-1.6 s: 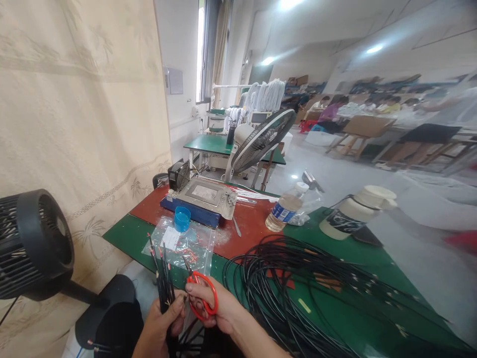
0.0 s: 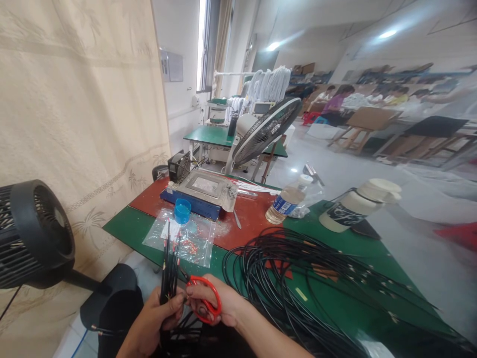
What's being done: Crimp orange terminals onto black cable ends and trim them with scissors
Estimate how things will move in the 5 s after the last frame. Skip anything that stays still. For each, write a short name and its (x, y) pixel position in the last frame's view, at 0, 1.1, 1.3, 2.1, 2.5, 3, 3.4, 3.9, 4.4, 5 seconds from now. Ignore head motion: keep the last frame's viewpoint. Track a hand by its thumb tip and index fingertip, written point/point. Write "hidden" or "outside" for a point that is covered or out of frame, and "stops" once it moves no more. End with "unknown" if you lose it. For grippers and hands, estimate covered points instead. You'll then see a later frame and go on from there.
left hand: (185, 293)/(183, 303) (183, 288)/(186, 297) (182, 287)/(184, 298) (182, 284)/(183, 296) (182, 283)/(183, 297) (181, 282)/(185, 299) (185, 287)/(184, 306) (188, 291)/(184, 312) (186, 291)/(188, 299) (182, 285)/(185, 299)
right hand: (184, 288)/(192, 306) (187, 277)/(191, 298) (187, 277)/(189, 299) (185, 278)/(190, 300) (185, 274)/(188, 296) (181, 288)/(186, 302) (189, 276)/(194, 294) (186, 286)/(197, 298) (188, 281)/(193, 295) (188, 277)/(187, 298)

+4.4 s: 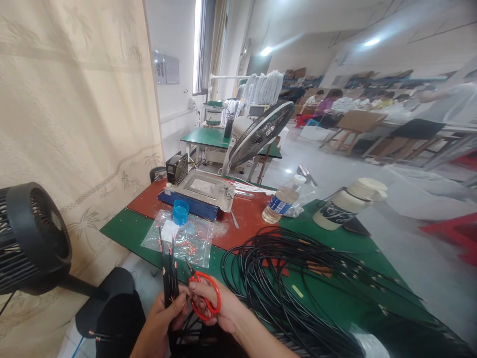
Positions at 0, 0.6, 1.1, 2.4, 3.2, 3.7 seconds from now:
left hand: (186, 291)/(188, 300) (182, 285)/(186, 300) (181, 283)/(185, 305) (183, 284)/(188, 300) (184, 284)/(189, 296) (185, 286)/(189, 285)
right hand: (188, 281)/(193, 296) (188, 278)/(187, 299) (183, 289)/(188, 302) stops

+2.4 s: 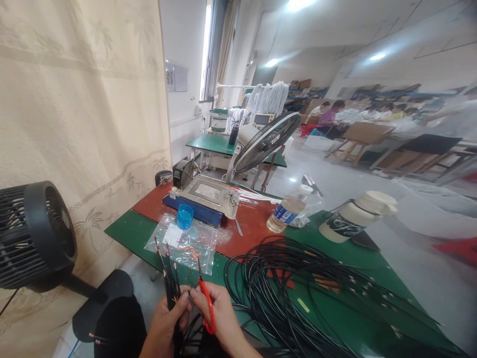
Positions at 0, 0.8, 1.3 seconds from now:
left hand: (187, 289)/(191, 306) (188, 289)/(192, 303) (189, 291)/(192, 291)

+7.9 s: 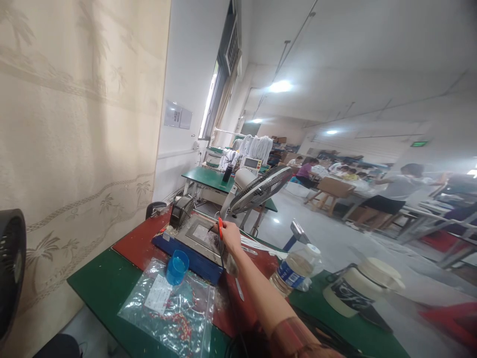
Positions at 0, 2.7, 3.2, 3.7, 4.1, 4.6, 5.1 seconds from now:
red-handled scissors: (221, 227) (314, 316) outside outside outside outside outside
right hand: (215, 225)/(215, 228) (297, 300)/(295, 297) outside outside outside outside outside

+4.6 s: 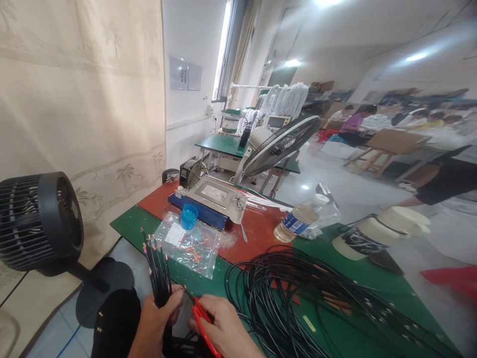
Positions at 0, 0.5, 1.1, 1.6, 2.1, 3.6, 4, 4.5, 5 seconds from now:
red-handled scissors: (200, 314) (206, 304) (199, 304) (199, 310) (200, 289) (196, 297) stops
bundle of black cables: (160, 281) (167, 274) (158, 284) (160, 281) (162, 286) stops
left hand: (183, 288)/(183, 293) (188, 281)/(188, 284) (179, 284)/(181, 288) (181, 285)/(182, 284) (183, 292)/(184, 289) (179, 292)/(181, 308) (179, 291)/(182, 305) (180, 294)/(185, 300) (181, 291)/(184, 306)
right hand: (193, 319)/(205, 328) (199, 302)/(216, 314) (193, 309)/(201, 309) (193, 312)/(203, 322) (190, 280)/(191, 298) (185, 287)/(183, 308) (188, 286)/(182, 309) (188, 286)/(187, 307) (182, 290)/(188, 307)

